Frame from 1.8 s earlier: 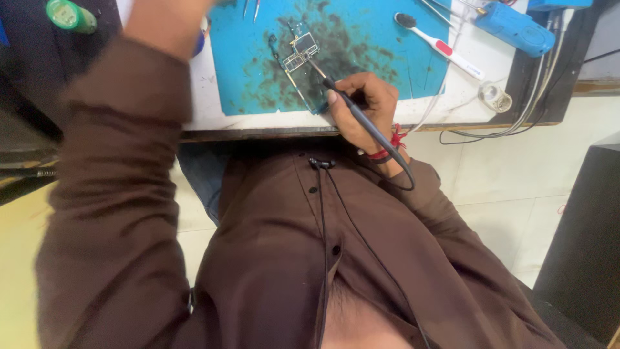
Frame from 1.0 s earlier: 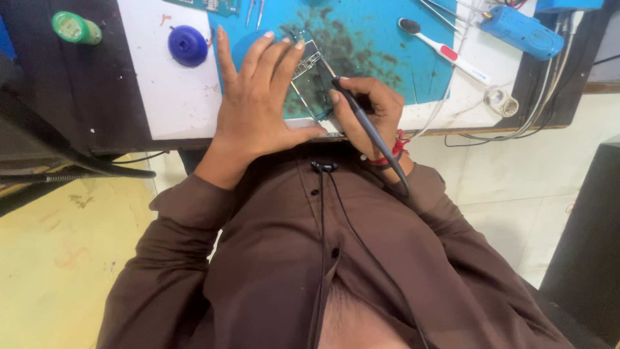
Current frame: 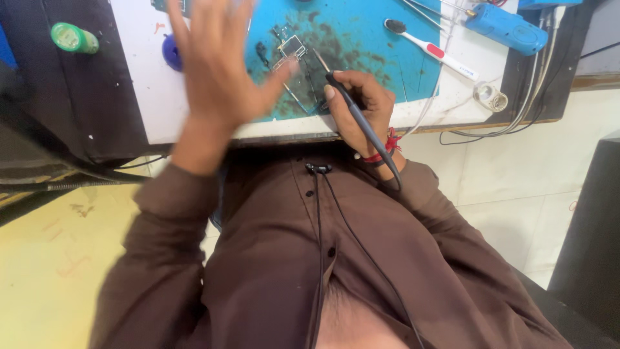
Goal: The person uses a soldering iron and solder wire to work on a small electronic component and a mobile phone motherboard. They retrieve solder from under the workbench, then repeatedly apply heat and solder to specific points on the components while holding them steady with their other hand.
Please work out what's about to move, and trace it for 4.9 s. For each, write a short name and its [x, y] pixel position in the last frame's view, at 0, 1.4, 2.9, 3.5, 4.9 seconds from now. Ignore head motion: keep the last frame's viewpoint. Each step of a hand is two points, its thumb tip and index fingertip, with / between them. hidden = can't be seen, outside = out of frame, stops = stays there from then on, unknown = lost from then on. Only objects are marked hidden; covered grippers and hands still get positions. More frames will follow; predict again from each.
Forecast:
soldering iron with grey handle: [349, 103] [337, 108] [333, 108] [334, 107] [352, 91]
left hand: [291, 62]/outside [309, 118]/[276, 54] [307, 118]/[277, 53] [308, 117]/[277, 52] [314, 113]/[273, 49]
right hand: [330, 89]/[338, 74] [316, 94]/[325, 86] [311, 96]/[316, 85] [311, 96]/[316, 85] [328, 79]/[332, 67]

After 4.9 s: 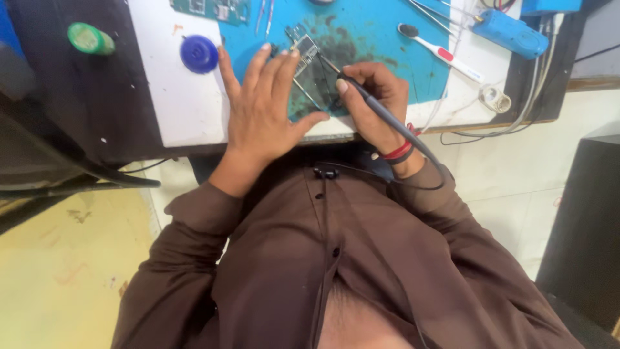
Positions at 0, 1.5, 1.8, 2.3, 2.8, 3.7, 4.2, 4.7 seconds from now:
soldering iron with grey handle: [366, 97] [359, 112] [353, 103] [351, 106] [350, 103] [352, 105] [351, 103] [354, 109]
left hand: [328, 117]/[290, 54] [317, 118]/[295, 77] stops
right hand: [343, 85]/[347, 72] [336, 98]/[342, 92] [331, 91]/[337, 85] [331, 94]/[337, 86] stops

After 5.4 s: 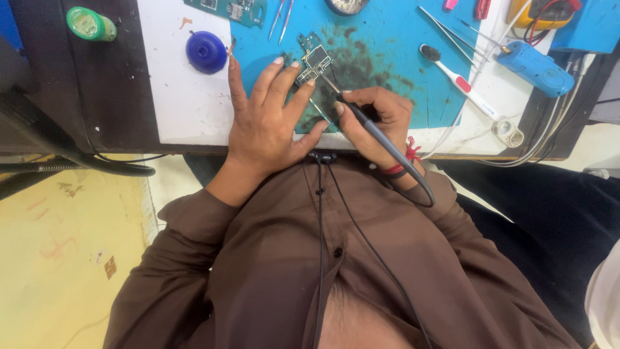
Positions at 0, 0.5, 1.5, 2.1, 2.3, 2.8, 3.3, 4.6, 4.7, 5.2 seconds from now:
soldering iron with grey handle: [362, 118] [363, 119] [361, 117] [362, 116] [362, 117] [367, 123] [373, 121] [581, 158] [582, 149] [548, 104]
small green motherboard with thin arm: [315, 64] [313, 63] [314, 62] [316, 62] [317, 63] [315, 66] [316, 61] [284, 72] [281, 70] [273, 47]
left hand: [323, 123]/[308, 86] [323, 122]/[308, 82] [323, 121]/[308, 82] [325, 121]/[309, 82] [326, 122]/[310, 84] [321, 123]/[305, 90] [320, 117]/[307, 90] [287, 99]/[268, 54] [288, 95]/[266, 51] [280, 82]/[259, 42]
right hand: [342, 104]/[347, 95] [342, 103]/[346, 94] [343, 103]/[347, 96] [343, 103]/[349, 94] [345, 103]/[350, 94] [346, 108]/[352, 98] [349, 104]/[356, 95] [594, 171]/[613, 111] [610, 163]/[609, 96] [600, 130]/[565, 80]

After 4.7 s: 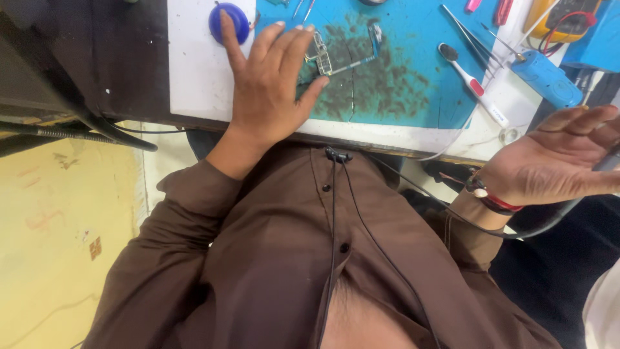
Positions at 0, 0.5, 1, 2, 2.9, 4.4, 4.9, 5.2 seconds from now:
soldering iron with grey handle: [606, 165] [576, 118] [467, 111] [508, 65] [486, 33] [433, 97] [404, 116] [400, 115]
small green motherboard with thin arm: [320, 53] [316, 29] [310, 29] [300, 20] [300, 16] [289, 21] stops
opened keypad phone with blue board: outside outside outside [494, 3] [471, 5] [374, 62] [362, 64] [363, 63]
left hand: [321, 80]/[309, 31] [315, 66]/[303, 22] [312, 56]/[299, 18] [303, 42]/outside [303, 44]/outside [382, 118]/[366, 47] [352, 101]/[353, 73] [349, 97]/[352, 75]
right hand: outside outside/[595, 96] [467, 106]/[465, 78] [468, 39]/[534, 9] [463, 37]/outside [423, 98]/[437, 69] [390, 105]/[401, 99] [387, 105]/[397, 102]

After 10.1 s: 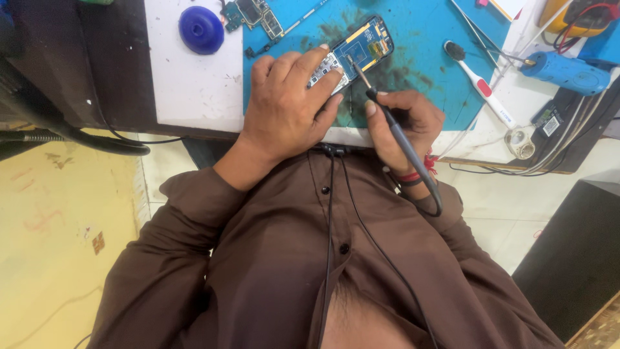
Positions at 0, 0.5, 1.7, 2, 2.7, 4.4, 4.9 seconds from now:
opened keypad phone with blue board: [347, 60] [347, 59] [348, 61] [348, 59] [347, 60] [344, 73] [344, 73]
left hand: [337, 96]/[336, 71] [337, 96]/[338, 69] [337, 95]/[338, 70] [337, 94]/[338, 69] [338, 94]/[338, 71] [148, 134]/[105, 107] [207, 146]/[177, 137]

